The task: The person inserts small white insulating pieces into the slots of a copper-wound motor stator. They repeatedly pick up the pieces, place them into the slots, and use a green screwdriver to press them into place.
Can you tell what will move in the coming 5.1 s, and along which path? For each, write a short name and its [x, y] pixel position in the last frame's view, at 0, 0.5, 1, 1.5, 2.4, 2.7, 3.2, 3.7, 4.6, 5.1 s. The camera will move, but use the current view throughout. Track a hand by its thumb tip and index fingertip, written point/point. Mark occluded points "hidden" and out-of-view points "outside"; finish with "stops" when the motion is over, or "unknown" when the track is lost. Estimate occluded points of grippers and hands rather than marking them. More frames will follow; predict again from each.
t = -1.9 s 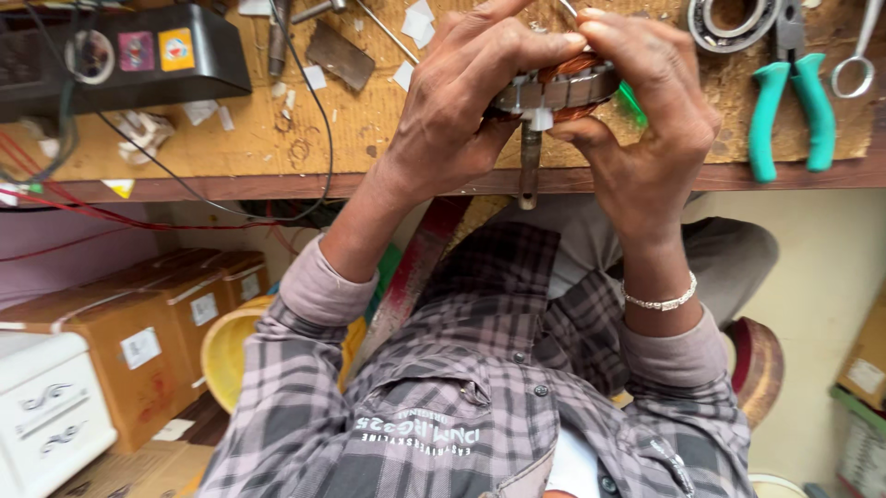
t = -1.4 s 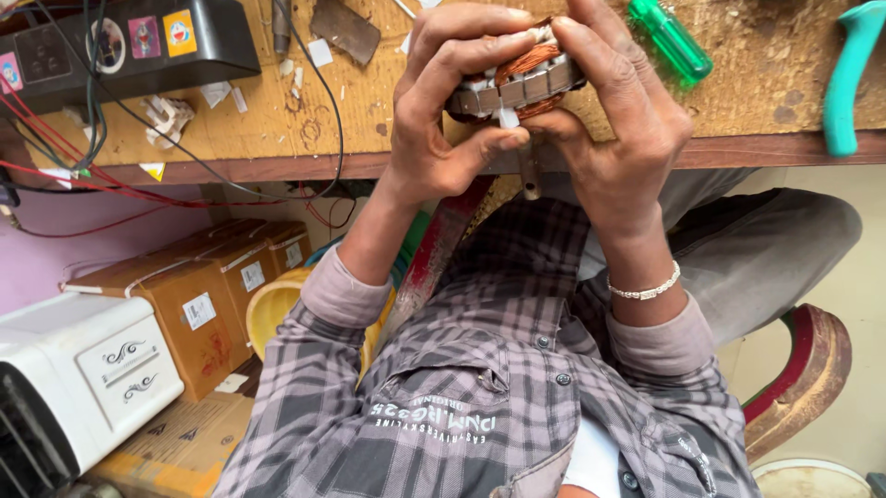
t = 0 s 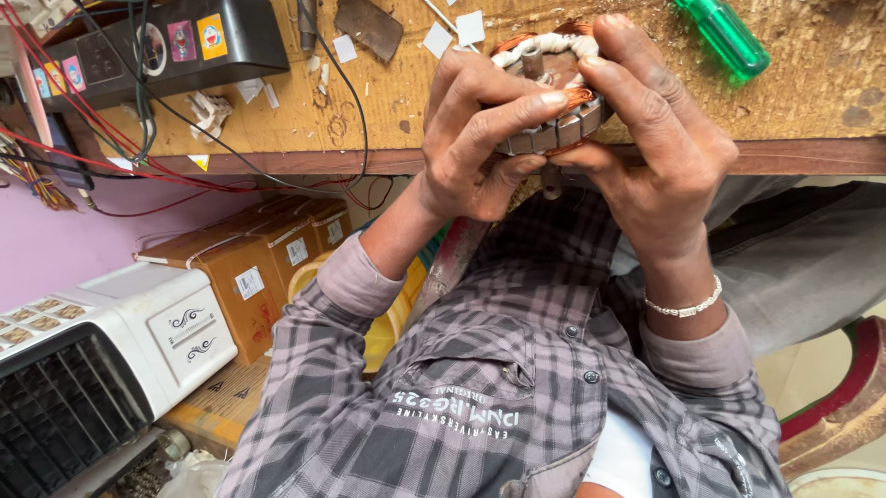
copper-wound motor stator: [551, 100] [527, 109] [529, 93] [545, 109] [554, 56] [544, 61] [543, 64] [538, 59] [535, 68] [542, 72]
green screwdriver: [720, 33] [720, 33] [720, 33] [764, 6] [587, 106] [582, 103] [580, 103] [574, 95] [576, 101] [602, 148]
left hand: [553, 163]/[557, 98] [530, 154]/[472, 65] [545, 164]/[475, 79] [573, 191]/[532, 68] [565, 142]/outside [564, 148]/outside [562, 151]/outside [560, 132]/outside [555, 124]/outside [560, 133]/[568, 1]
right hand: [543, 149]/[594, 52] [538, 158]/[585, 61] [559, 129]/[601, 23] [751, 29]/outside [603, 132]/[610, 96] [606, 129]/[612, 97] [601, 128]/[607, 96] [596, 112]/[594, 93] [574, 117]/[588, 86] [601, 122]/[591, 76]

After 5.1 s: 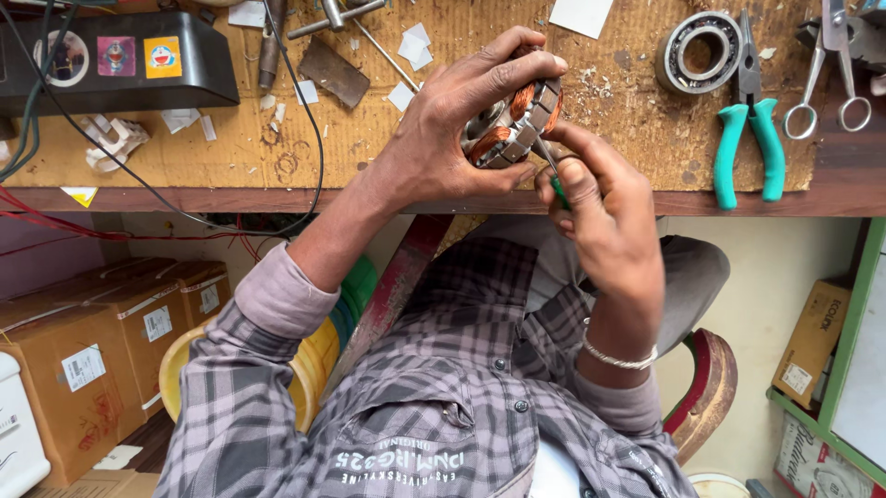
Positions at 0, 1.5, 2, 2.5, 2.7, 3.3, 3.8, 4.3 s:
copper-wound motor stator: [518, 122] [513, 121] [518, 135] [517, 135] [517, 131] [518, 142] [516, 127] [557, 85]
green screwdriver: [558, 184] [575, 197] [545, 181] [531, 184] [530, 179] [560, 148] [587, 119] [587, 119]
left hand: [525, 171]/[544, 71] [513, 172]/[545, 73] [515, 186]/[531, 94] [522, 188]/[529, 93] [527, 179]/[531, 93] [534, 182]/[527, 94] [515, 163]/[466, 130] [510, 107]/[545, 57]
right hand: [565, 160]/[547, 130] [570, 197]/[565, 162] [552, 186]/[550, 165] [545, 190]/[544, 163] [547, 187]/[543, 161] [603, 167]/[591, 152] [714, 80]/[723, 72] [623, 128]/[628, 63]

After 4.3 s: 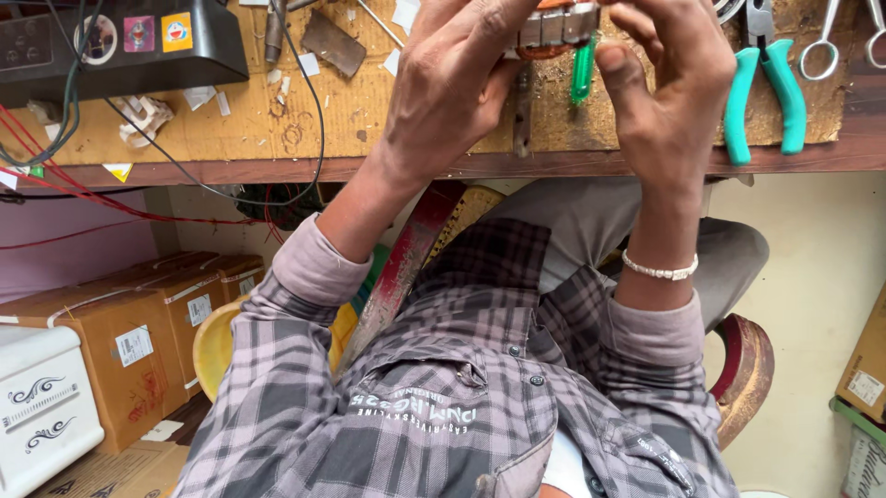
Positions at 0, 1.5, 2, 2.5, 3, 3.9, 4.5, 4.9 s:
copper-wound motor stator: [554, 25] [528, 24] [553, 34] [570, 32] [517, 29] stops
small white insulating piece: [309, 64] [309, 64] [309, 64] [309, 64] [351, 106] [432, 187] [481, 211] [482, 218]
left hand: [510, 54]/outside [529, 50]/outside [528, 48]/outside [530, 51]/outside [281, 90]/[303, 52] [413, 190]/[414, 180] [477, 212]/[483, 203] [474, 222]/[477, 213]
right hand: [612, 48]/outside [516, 62]/outside [570, 50]/outside [588, 40]/[601, 22] [617, 62]/[613, 44] [467, 183]/[468, 159] [484, 209]/[496, 207] [490, 228]/[491, 214]

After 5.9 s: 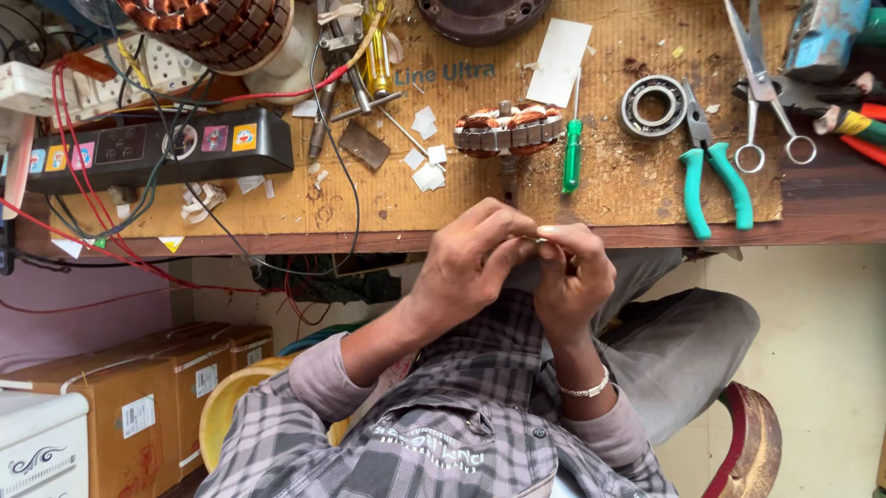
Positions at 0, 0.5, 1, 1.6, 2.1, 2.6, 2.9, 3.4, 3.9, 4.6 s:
copper-wound motor stator: [508, 131] [508, 131] [508, 131] [508, 131] [508, 131] [508, 131] [508, 131] [527, 130] stops
small white insulating piece: [539, 239] [523, 258] [521, 263] [527, 257] [535, 306] [517, 299] [545, 244] [558, 132] [544, 134] [536, 131]
left hand: [528, 241]/[530, 231] [514, 263]/[515, 258] [517, 270]/[508, 267] [527, 267]/[524, 250] [526, 319]/[524, 297] [514, 297]/[503, 295] [504, 235]/[503, 206] [533, 148]/[515, 108] [524, 139]/[524, 108] [510, 142]/[508, 124]
right hand: [542, 238]/[551, 228] [523, 254]/[533, 258] [527, 263]/[530, 252] [533, 256]/[543, 250] [547, 301]/[550, 300] [527, 293]/[524, 290] [550, 246]/[564, 243] [563, 134]/[576, 130] [561, 135]/[555, 129] [551, 137]/[533, 131]

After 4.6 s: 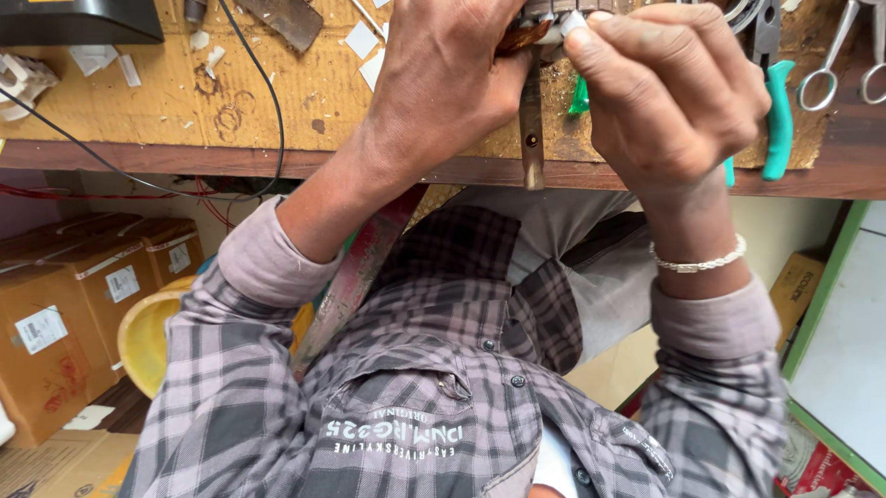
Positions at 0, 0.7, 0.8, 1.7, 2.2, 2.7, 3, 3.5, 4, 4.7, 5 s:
copper-wound motor stator: [547, 17] [554, 8] [556, 4] outside [545, 14] [539, 57] [538, 78] [545, 98] [536, 91] [528, 90] [528, 93]
small white insulating piece: [572, 24] [560, 34] [560, 27] [554, 15] [549, 33] [539, 82] [544, 113] [543, 130] [532, 127] [526, 130] [523, 132]
left hand: [520, 36]/[526, 5] [537, 33]/outside [533, 29]/outside [506, 20]/outside [508, 26]/outside [523, 70]/outside [557, 147]/[551, 34] [546, 155]/[553, 67] [532, 150]/[539, 66] [526, 144]/[526, 77] [526, 152]/[526, 75]
right hand: [601, 38]/[581, 29] [570, 60]/[551, 25] [568, 60]/[549, 25] [564, 62]/[544, 18] [567, 73]/[538, 32] [530, 98]/[588, 27] [534, 127]/[582, 39] [536, 146]/[575, 61] [529, 144]/[565, 57] [520, 133]/[554, 58] [512, 133]/[548, 54]

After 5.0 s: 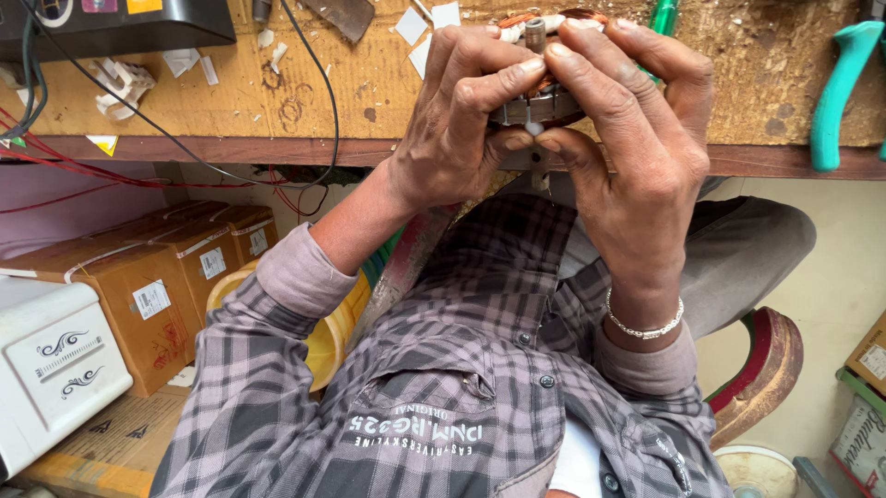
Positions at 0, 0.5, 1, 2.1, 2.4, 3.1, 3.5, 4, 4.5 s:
copper-wound motor stator: [537, 86] [559, 92] [574, 89] [578, 98] [576, 88] [574, 92] [570, 80] [584, 75] [580, 82]
green screwdriver: [663, 19] [663, 19] [663, 19] [663, 19] [663, 19] [663, 19] [663, 19] [663, 19] [716, 174]
small white insulating piece: [534, 127] [552, 126] [553, 118] [570, 125] [570, 121] [570, 133] hidden hidden hidden
left hand: [542, 147]/[537, 66] [545, 137]/[565, 65] [532, 134]/[568, 59] [568, 134]/[588, 71] [561, 129]/[587, 63] [578, 163]/[591, 75] [587, 144]/[599, 70] [565, 166]/[576, 76] [568, 140]/[583, 86]
right hand: [519, 130]/[558, 42] [565, 135]/[580, 44] [569, 124]/[582, 34] [560, 129]/[602, 45] [555, 127]/[600, 41] [554, 130]/[606, 34] [549, 124]/[606, 35] [678, 50]/[708, 31] [687, 195]/[693, 132]

